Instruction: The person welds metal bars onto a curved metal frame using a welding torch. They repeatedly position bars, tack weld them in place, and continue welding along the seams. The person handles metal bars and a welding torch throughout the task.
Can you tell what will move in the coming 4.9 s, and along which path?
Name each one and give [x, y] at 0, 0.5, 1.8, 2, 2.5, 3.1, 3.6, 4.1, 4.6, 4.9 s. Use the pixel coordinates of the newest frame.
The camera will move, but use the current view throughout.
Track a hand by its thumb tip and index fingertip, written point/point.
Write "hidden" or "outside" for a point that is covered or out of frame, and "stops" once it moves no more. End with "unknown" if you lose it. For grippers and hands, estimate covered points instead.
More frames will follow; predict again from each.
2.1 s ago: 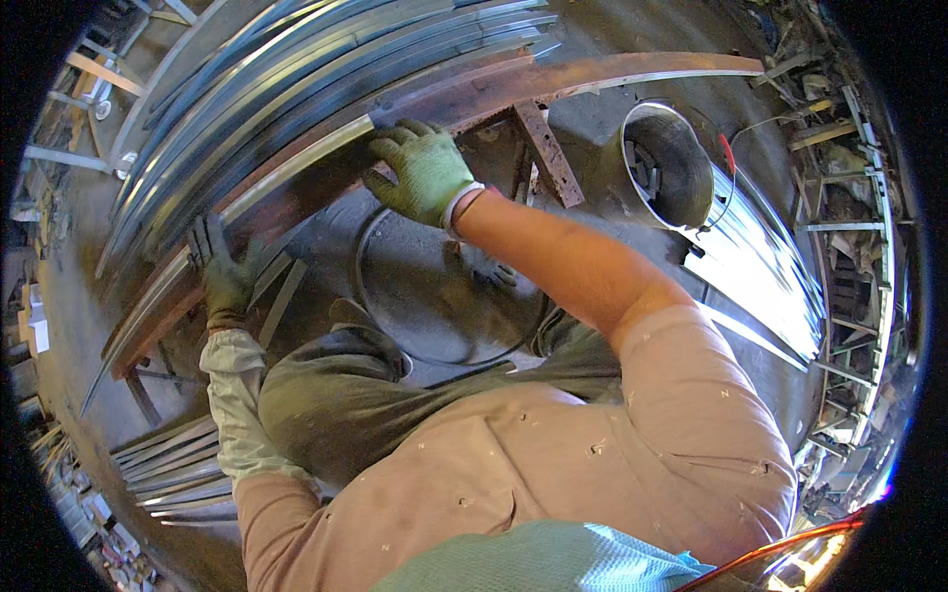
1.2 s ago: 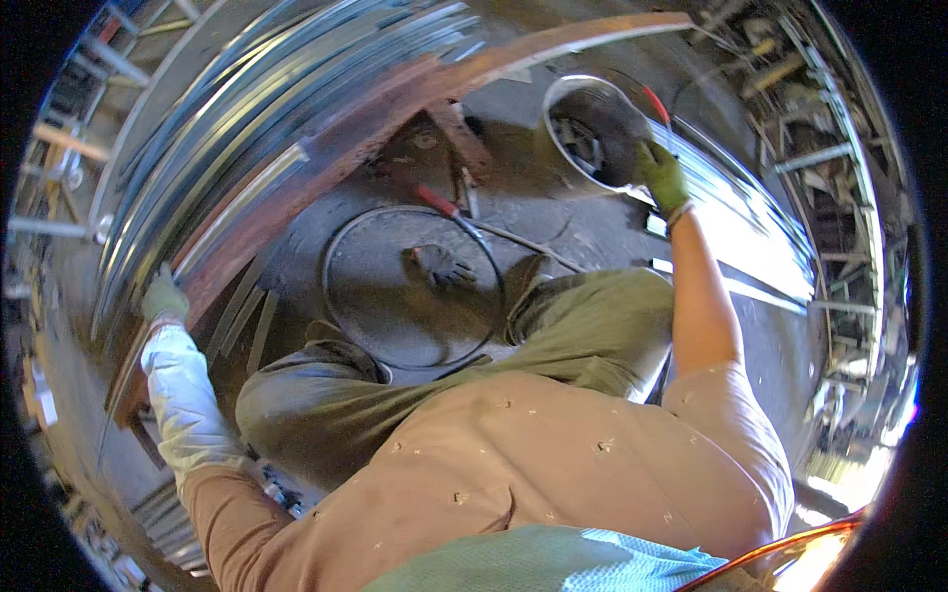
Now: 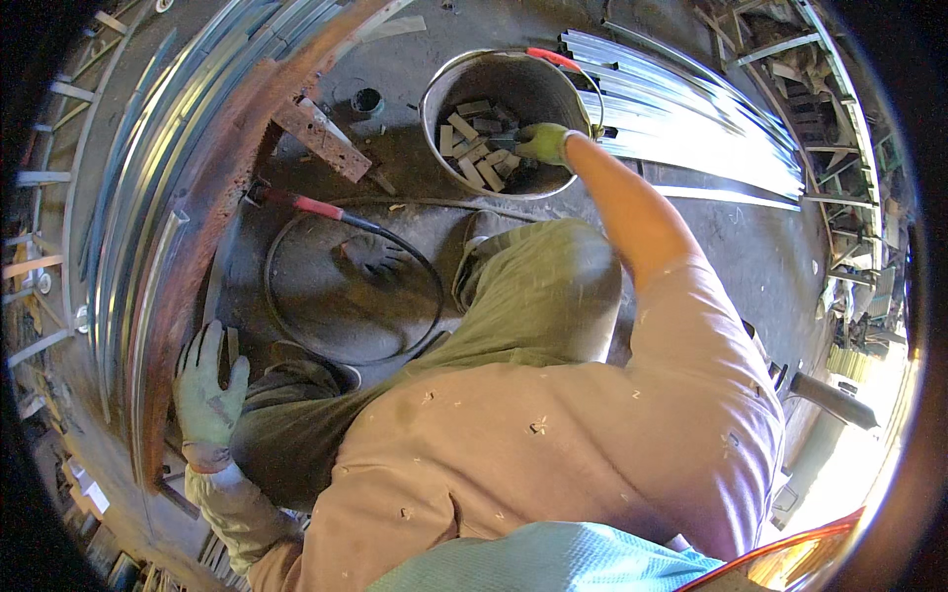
short square metal tube: hidden hidden [173, 333] [172, 329] [160, 247] [164, 219] [224, 166] [204, 189] stops
long square metal bar: [145, 318] [145, 318] [145, 318] [145, 318] [145, 318] [145, 318] [159, 310] [158, 304] stops
metal bucket with red grip: [501, 126] [523, 104] stops
left hand: [236, 363]/[213, 324] [265, 348]/[248, 310] [225, 300]/[178, 262] [220, 296]/[180, 265] [199, 262]/[160, 226] [196, 236]/[163, 213] [238, 257]/[207, 230] [237, 267]/[212, 234] [243, 267]/[216, 231] [237, 262]/[218, 234]
right hand: [512, 154]/[515, 149] [518, 156]/[514, 145] [199, 254]/[201, 222] [177, 284]/[179, 221] [196, 224]/[195, 208] [198, 173]/[203, 189] [250, 141]/[268, 132] [224, 165]/[244, 151] [226, 168]/[240, 156] [222, 169]/[237, 157]

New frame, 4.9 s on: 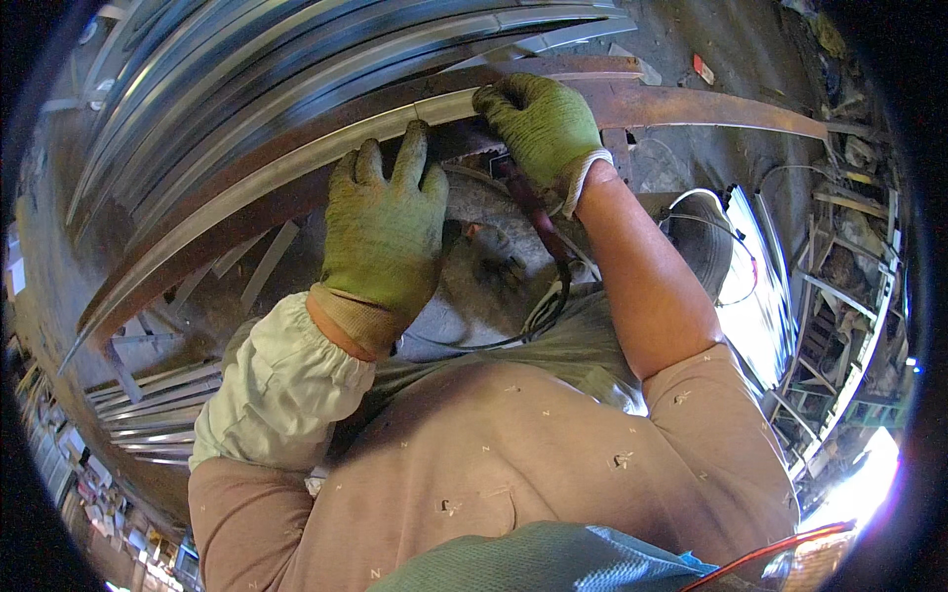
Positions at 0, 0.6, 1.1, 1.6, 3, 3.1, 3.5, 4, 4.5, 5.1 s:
short square metal tube: [447, 108] [461, 92] [461, 92] [461, 92] [461, 92] [461, 92] [461, 92] [461, 92] [461, 92] [490, 103]
long square metal bar: [252, 188] [209, 219] [257, 174] [254, 175] [194, 213] [195, 212] [193, 216] [215, 186] [248, 199] [293, 160]
red-handled welding torch: [539, 221] [539, 221] [532, 199] [542, 221] [615, 144] [612, 142] [601, 144] [612, 133] [610, 105] [564, 86]
left hand: [427, 221]/[423, 169] [336, 171]/[318, 104] [281, 165]/[270, 130] [286, 164]/[272, 117] [185, 217]/[166, 199] [180, 221]/[161, 210] [176, 225]/[164, 214] [179, 215]/[157, 192] [433, 193]/[411, 132] [474, 211]/[469, 162]
right hand: [478, 97]/[486, 90] [519, 115]/[531, 96] [521, 222]/[545, 198] [540, 272]/[554, 267] [615, 198]/[596, 191] [610, 194]/[592, 192] [606, 203]/[579, 194] [604, 198]/[581, 178] [598, 151]/[573, 136] [552, 133]/[544, 116]

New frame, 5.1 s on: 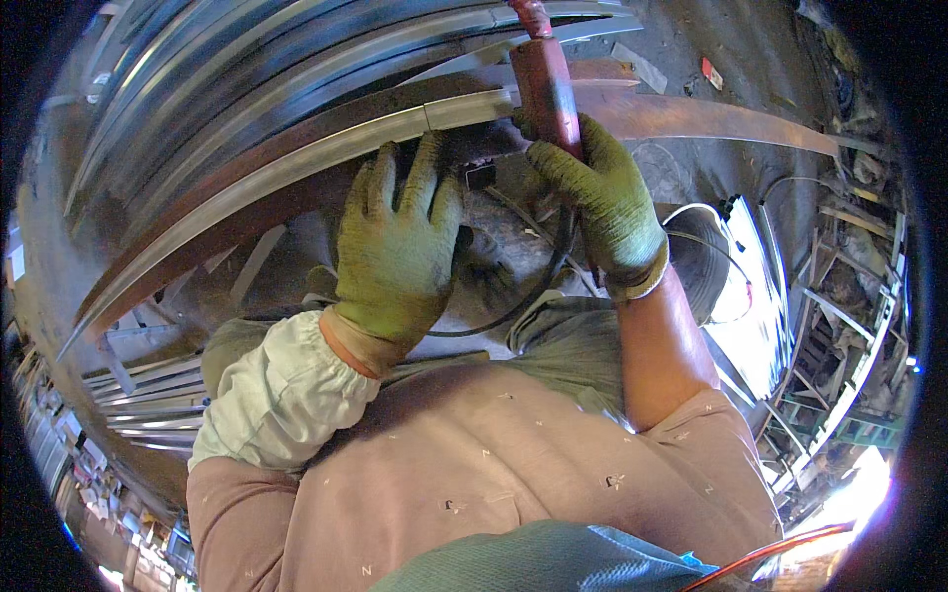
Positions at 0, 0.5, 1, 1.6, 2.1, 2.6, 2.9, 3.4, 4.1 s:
long square metal bar: [258, 182] [263, 178] [264, 179] [260, 183] [240, 196] [266, 181] [267, 182] [257, 192] [258, 186]
red-handled welding torch: [545, 95] [556, 89] [549, 91] [538, 92] [601, 87] [624, 108] [621, 111] [593, 104] [561, 89]
left hand: [446, 228]/[441, 176] [443, 216]/[443, 178] [439, 232]/[442, 180] [438, 226]/[440, 186] [383, 183]/[367, 120] [341, 147]/[324, 112] [343, 146]/[327, 111] [386, 171]/[393, 112] [445, 207]/[424, 133]
right hand: [528, 148]/[524, 126] [538, 143]/[531, 124] [533, 143]/[524, 120] [522, 147]/[518, 123] [581, 137]/[565, 112] [609, 161]/[590, 125] [607, 162]/[587, 130] [580, 152]/[563, 126] [550, 139]/[537, 123]

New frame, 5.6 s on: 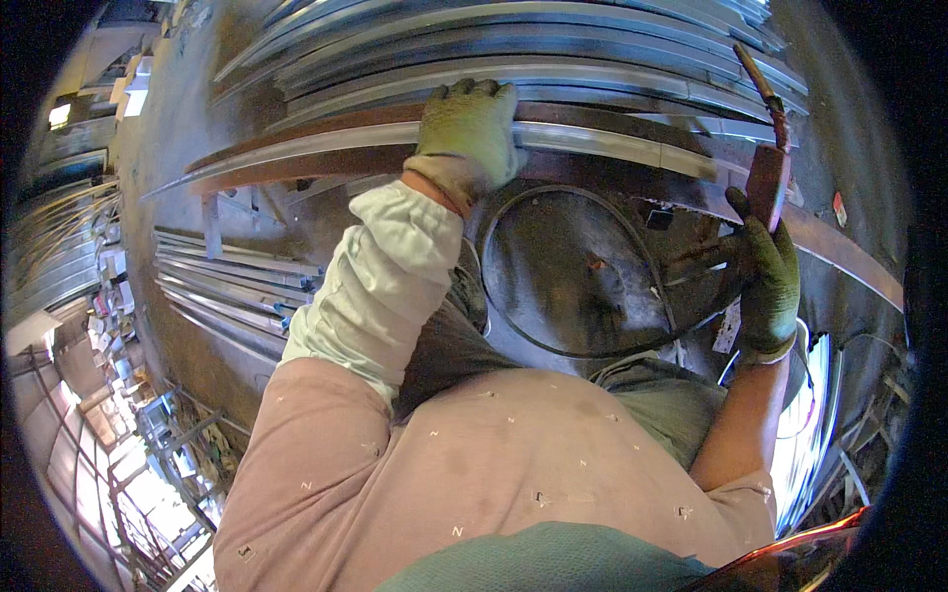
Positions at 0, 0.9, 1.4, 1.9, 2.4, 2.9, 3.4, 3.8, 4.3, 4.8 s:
short square metal tube: [687, 161] [687, 161] [688, 162] [687, 162] [690, 164] [707, 186] [717, 215] [696, 217] [718, 172] [730, 177]
long square metal bar: [388, 135] [490, 131] [506, 131] [514, 131] [516, 134] [516, 134] [516, 134] [516, 134] [516, 134] [508, 128]
red-handled welding torch: [767, 188] [748, 182] [743, 174] [741, 175] [757, 180] [781, 195] [791, 223] [740, 207] [732, 160] [764, 175]
left hand: [522, 145]/[519, 87] [626, 251]/[647, 188] [627, 234]/[650, 194] [625, 237]/[650, 196] [633, 224]/[661, 171] [658, 178]/[691, 149] [679, 221]/[697, 172] [688, 270]/[701, 243] [573, 153]/[577, 105] [538, 144]/[533, 114]
right hand: [754, 222]/[742, 195] [732, 214]/[719, 194] [726, 207]/[718, 191] [724, 213]/[717, 197] [741, 212]/[727, 195] [763, 227]/[748, 204] [761, 262]/[747, 227] [700, 248]/[718, 221] [724, 202]/[736, 188] [739, 203]/[759, 193]

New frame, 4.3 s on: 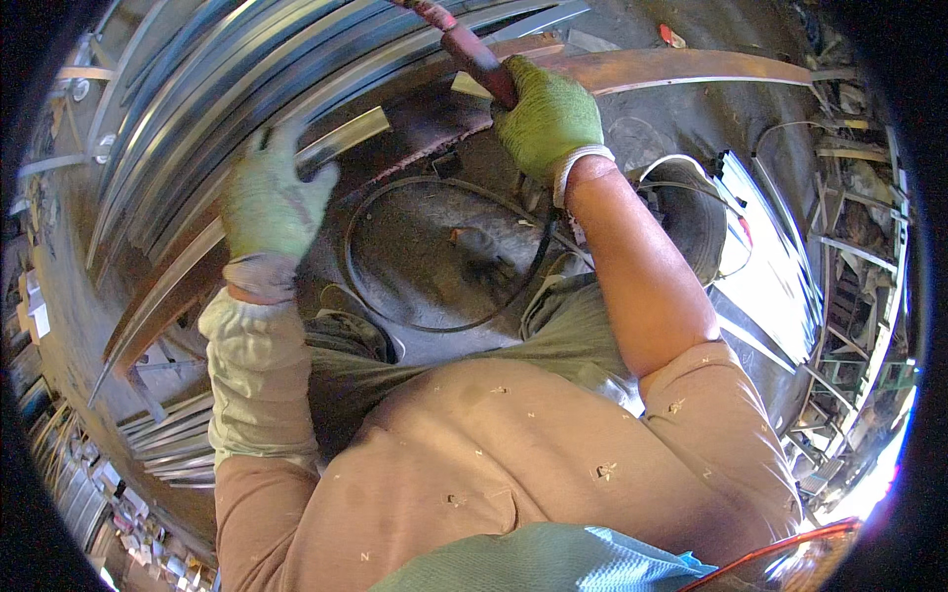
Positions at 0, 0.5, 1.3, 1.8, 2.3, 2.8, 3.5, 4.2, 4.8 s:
long square metal bar: [212, 235] [262, 189] [291, 169] [292, 169] [290, 170] [289, 171] [290, 171] [252, 199] [299, 163]
red-handled welding torch: [481, 64] [522, 52] [529, 53] [532, 51] [528, 41] [517, 43] stops
left hand: [326, 169]/[305, 129] [304, 179]/[286, 159] [352, 151]/[338, 123] [299, 179]/[279, 122] [296, 183]/[278, 140] [296, 185]/[279, 139] [298, 186]/[279, 137] [355, 159]/[346, 93] [463, 180]/[466, 129]
right hand: [497, 106]/[505, 84] [511, 95]/[532, 71] [511, 100]/[524, 76] [514, 96]/[526, 75] [509, 68]/[529, 58] [505, 71]/[528, 56] [505, 70]/[529, 62] [502, 72]/[522, 58] [509, 77]/[524, 62]

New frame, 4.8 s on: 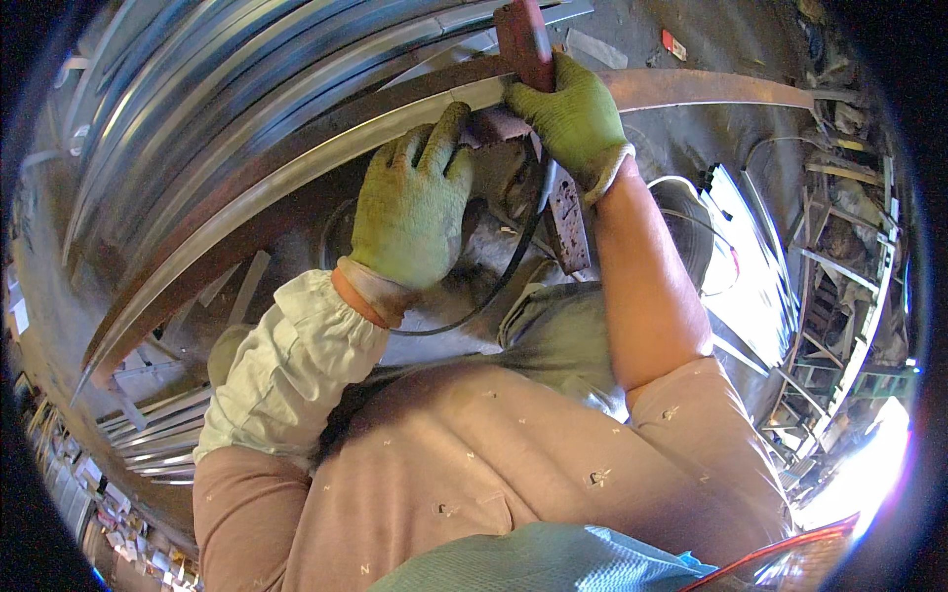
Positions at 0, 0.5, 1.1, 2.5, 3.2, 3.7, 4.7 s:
short square metal tube: [480, 93] [500, 99] [498, 102] [512, 101] [502, 94] [499, 92] [477, 91]
long square metal bar: [274, 185] [285, 182] [293, 181] [210, 243] [244, 206] [266, 194] [282, 179]
red-handled welding torch: [524, 44] [656, 59] [573, 70] [496, 158] [433, 192] [615, 152] [580, 164]
left hand: [452, 202]/[458, 146] [465, 198]/[465, 159] [460, 201]/[466, 169] [517, 212]/[515, 170] [514, 228]/[504, 144] [475, 216]/[476, 168] [481, 224]/[466, 164]
right hand: [509, 90]/[526, 72] [650, 74]/[626, 56] [563, 97]/[555, 96] [517, 171]/[504, 164] [451, 220]/[443, 176] [645, 175]/[618, 153] [603, 196]/[589, 166]

